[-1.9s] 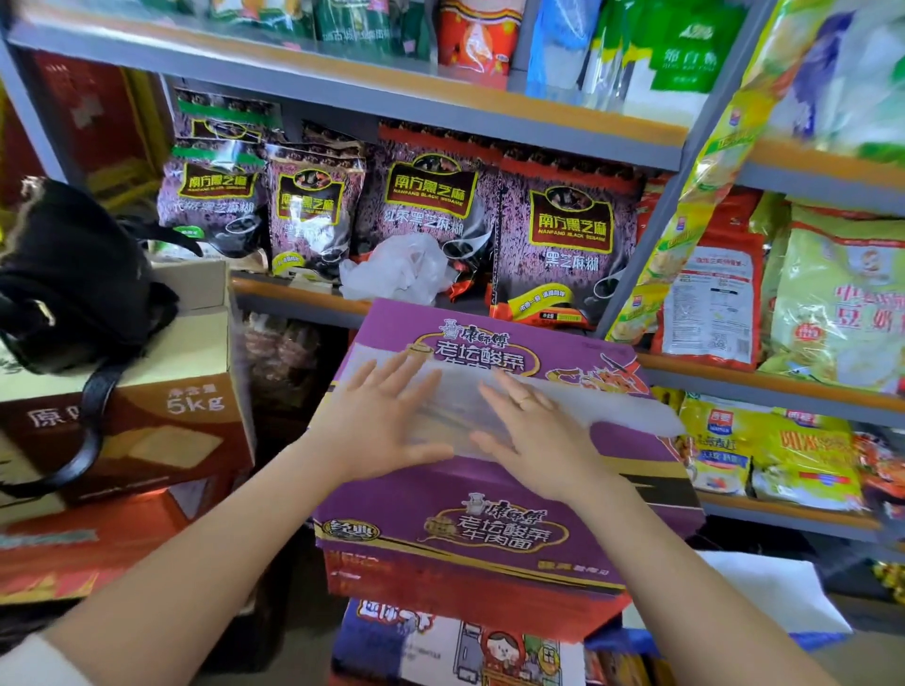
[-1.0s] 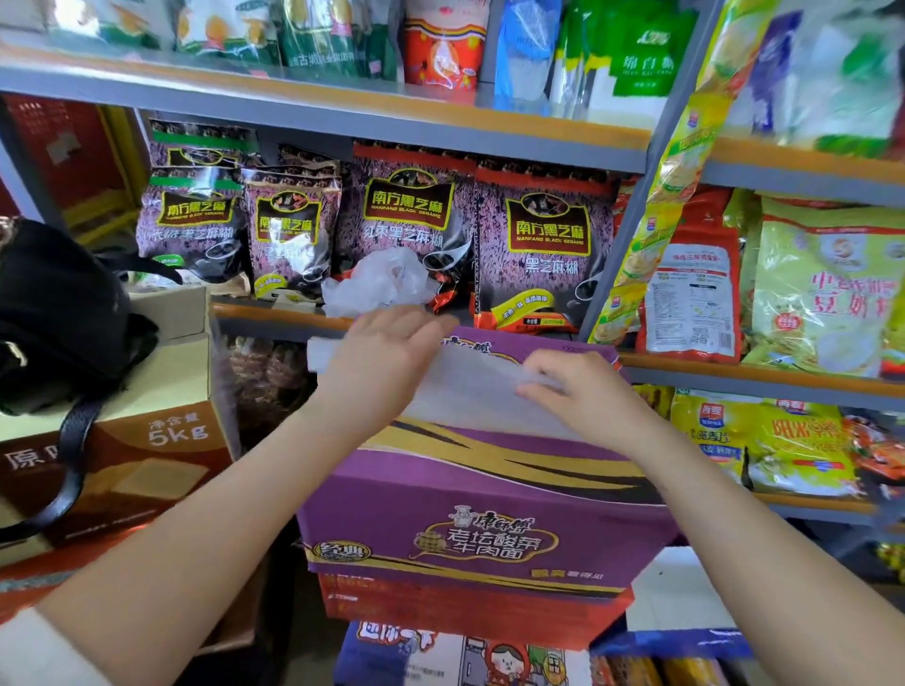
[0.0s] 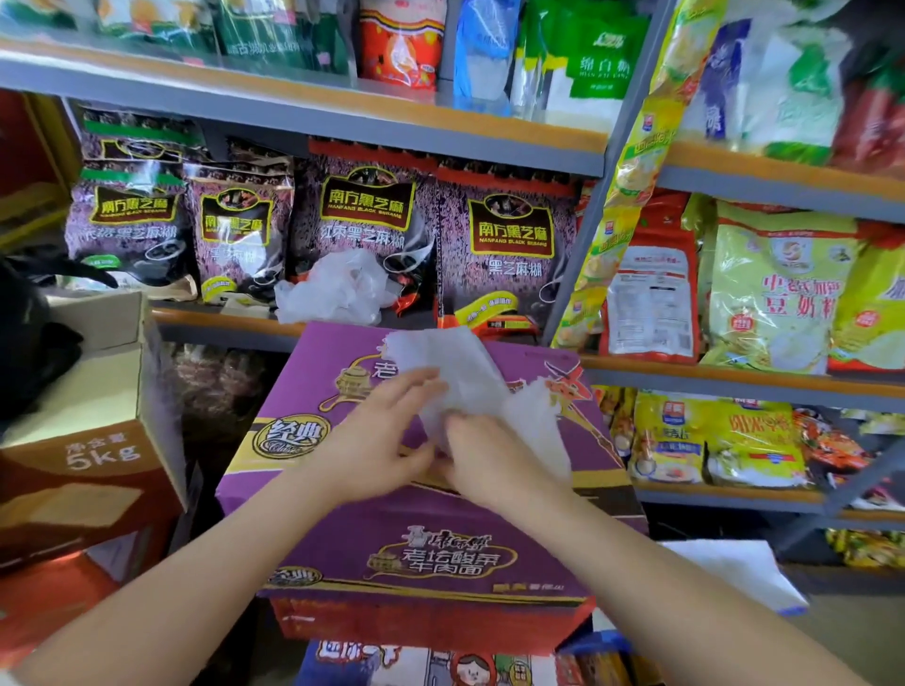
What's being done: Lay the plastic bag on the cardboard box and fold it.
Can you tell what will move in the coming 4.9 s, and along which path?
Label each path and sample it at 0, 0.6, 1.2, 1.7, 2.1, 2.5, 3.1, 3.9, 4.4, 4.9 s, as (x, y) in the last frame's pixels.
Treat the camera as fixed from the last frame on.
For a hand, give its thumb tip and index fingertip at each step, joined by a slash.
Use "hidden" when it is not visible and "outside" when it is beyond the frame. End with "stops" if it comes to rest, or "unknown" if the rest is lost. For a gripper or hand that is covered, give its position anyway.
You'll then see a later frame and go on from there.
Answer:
flattened white plastic bag: (474, 389) (497, 453) (501, 438) (463, 412) (464, 409) (463, 413) (457, 421) (439, 410) (442, 423) (446, 417)
left hand: (433, 439)/(449, 382) (469, 501)/(476, 471) (448, 402)/(426, 443) (430, 410)/(434, 389) (435, 415)/(430, 389) (457, 429)/(438, 428) (477, 464)/(421, 375) (480, 485)/(410, 381) (459, 501)/(416, 444) (451, 484)/(416, 449)
right hand: (446, 444)/(441, 426) (600, 387)/(577, 401) (539, 418)/(526, 403) (491, 410)/(504, 361) (490, 359)/(506, 392) (492, 363)/(501, 385) (471, 382)/(476, 324) (446, 433)/(460, 387) (461, 427)/(470, 385) (466, 478)/(452, 434)

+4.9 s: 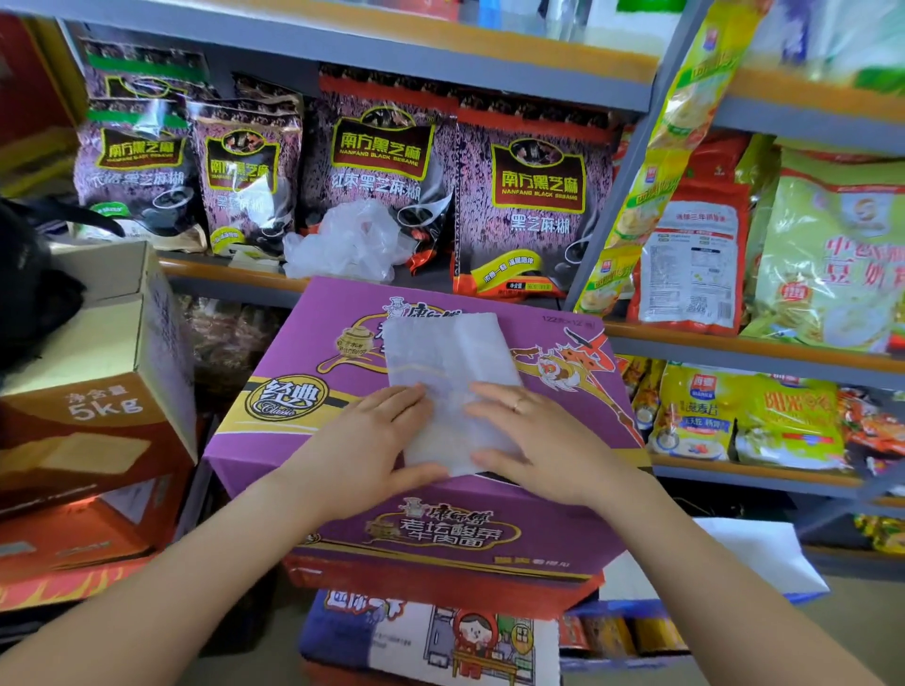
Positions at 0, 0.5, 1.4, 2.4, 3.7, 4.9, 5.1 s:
flattened white plastic bag: (450, 385) (456, 386) (481, 412) (487, 404) (480, 418) (469, 403) (466, 400)
left hand: (451, 456)/(418, 417) (450, 476)/(430, 414) (424, 385)/(408, 403) (442, 423)/(433, 408) (428, 399)/(392, 425) (482, 434)/(480, 356) (479, 452)/(470, 356)
right hand: (467, 451)/(457, 402) (532, 435)/(487, 407) (538, 383)/(551, 411) (526, 391)/(531, 390) (503, 424)/(499, 427) (485, 386)/(494, 352) (469, 392)/(491, 354)

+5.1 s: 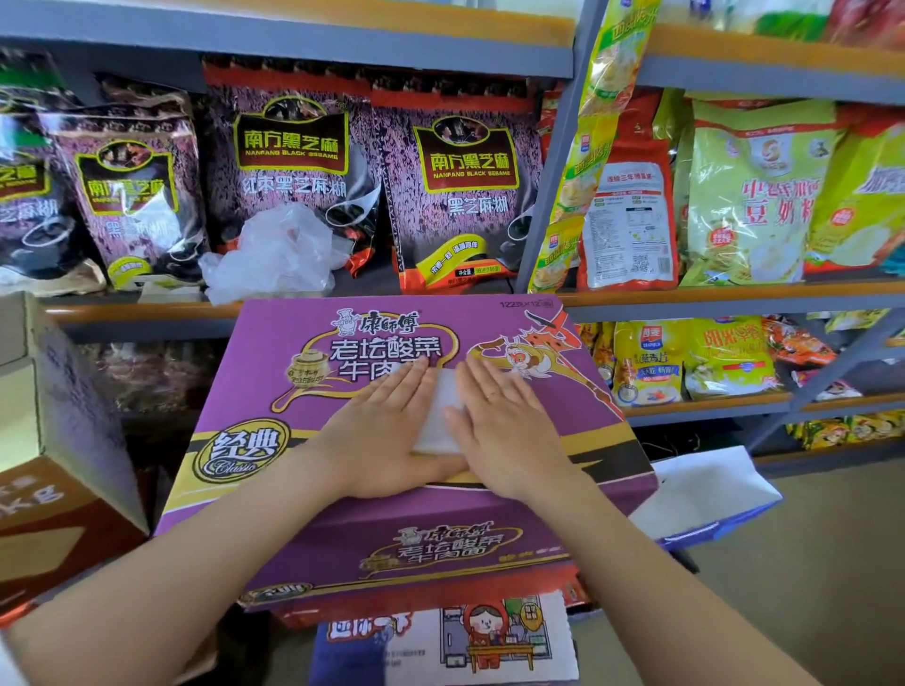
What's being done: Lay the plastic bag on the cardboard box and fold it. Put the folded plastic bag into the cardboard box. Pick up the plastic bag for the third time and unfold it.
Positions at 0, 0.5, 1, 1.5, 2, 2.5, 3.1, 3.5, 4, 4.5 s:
flattened white plastic bag: (443, 410) (473, 407) (460, 446) (658, 509) (764, 449) hidden hidden hidden hidden hidden
left hand: (471, 468)/(437, 361) (479, 416)/(472, 362) (450, 498)/(464, 396) (603, 531)/(579, 519) (716, 511)/(703, 513) (600, 483)/(594, 482) (623, 464)/(614, 457) (718, 371)/(694, 368) (493, 286)/(464, 280) (254, 261)/(244, 250)
right hand: (446, 403)/(458, 354) (481, 404)/(493, 355) (452, 499)/(464, 393) (669, 511)/(673, 497) (783, 450)/(779, 447) (652, 508)/(653, 507) (664, 472)/(663, 479) (727, 367)/(731, 375) (600, 271)/(597, 284) (296, 229)/(328, 215)

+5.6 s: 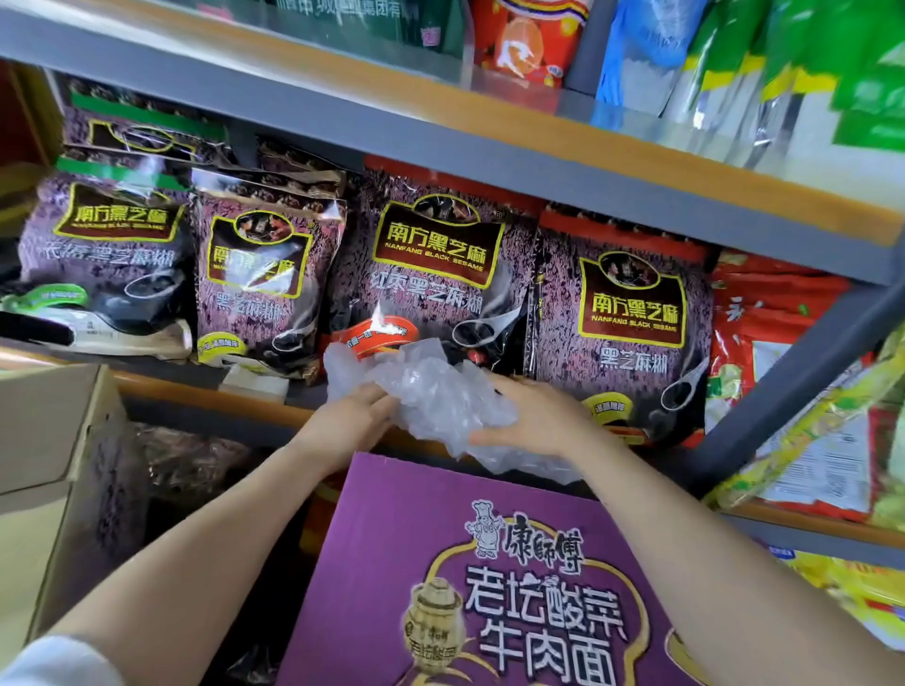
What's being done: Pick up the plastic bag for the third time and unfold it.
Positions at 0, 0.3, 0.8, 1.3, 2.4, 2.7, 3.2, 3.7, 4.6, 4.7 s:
crumpled translucent plastic bag: (450, 400) (463, 379) (527, 383) (673, 618) hidden outside hidden hidden hidden hidden
left hand: (388, 418)/(403, 391) (382, 421)/(383, 375) (408, 353)/(409, 325) (624, 575)/(597, 522) unknown
right hand: (461, 431)/(475, 370) (502, 384)/(507, 405) (565, 397)/(564, 411) (664, 548)/(625, 494) unknown

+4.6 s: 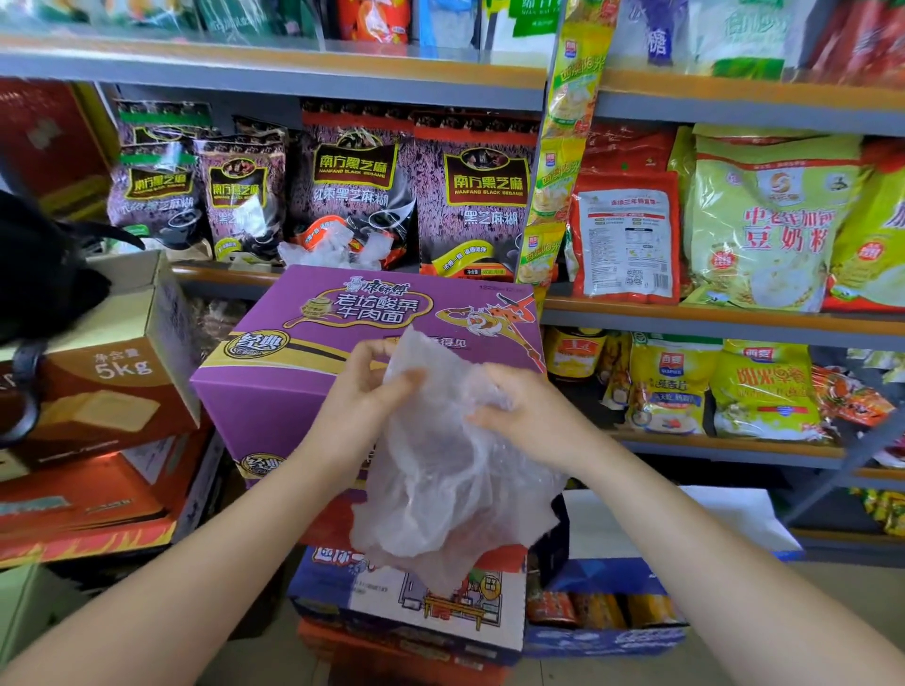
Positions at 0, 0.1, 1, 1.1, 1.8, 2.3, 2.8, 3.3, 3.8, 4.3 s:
crumpled translucent plastic bag: (450, 467) (446, 481) (389, 451) (379, 442) (349, 411) (341, 394) (324, 422) (374, 419) (349, 391) (428, 315)
left hand: (428, 368)/(415, 359) (430, 359)/(430, 369) (384, 314)/(380, 335) (392, 305)/(387, 322) (326, 311)/(326, 288) (334, 320)/(295, 322) (395, 337)/(375, 334) (369, 354)/(359, 361) (360, 305)/(326, 308) (355, 232)/(342, 242)
right hand: (460, 407)/(466, 403) (442, 441)/(459, 439) (436, 367)/(444, 353) (386, 363)/(409, 345) (367, 347)/(387, 346) (447, 352)/(467, 360) (423, 325)/(437, 334) (508, 293)/(500, 265) (385, 302)/(388, 299) (420, 192)/(424, 191)

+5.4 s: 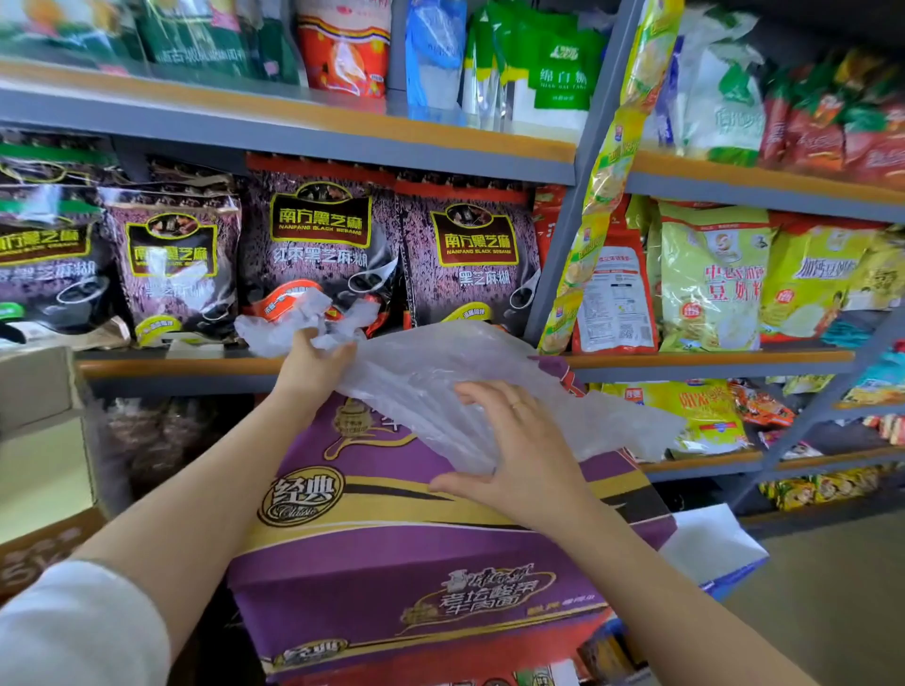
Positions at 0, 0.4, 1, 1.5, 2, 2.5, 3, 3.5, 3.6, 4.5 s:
crumpled translucent plastic bag: (467, 389) (477, 411) (469, 401) (459, 408) (456, 402) (482, 405) (495, 408) (487, 404) (487, 403) (498, 410)
left hand: (355, 340)/(318, 329) (367, 372)/(332, 323) (482, 492)/(449, 478) (369, 502)/(375, 459) (469, 444)/(461, 440) (494, 445)/(463, 437) (591, 439)/(579, 410) (581, 423)/(556, 425) (582, 415)/(561, 420) (624, 415)/(615, 419)
right hand: (424, 477)/(448, 407) (392, 528)/(402, 513) (525, 441)/(512, 425) (570, 422)/(556, 421) (616, 468)/(639, 469) (639, 448)/(646, 406) (665, 453)/(656, 426) (649, 461)/(660, 435) (656, 453)/(662, 433) (690, 444)/(681, 418)

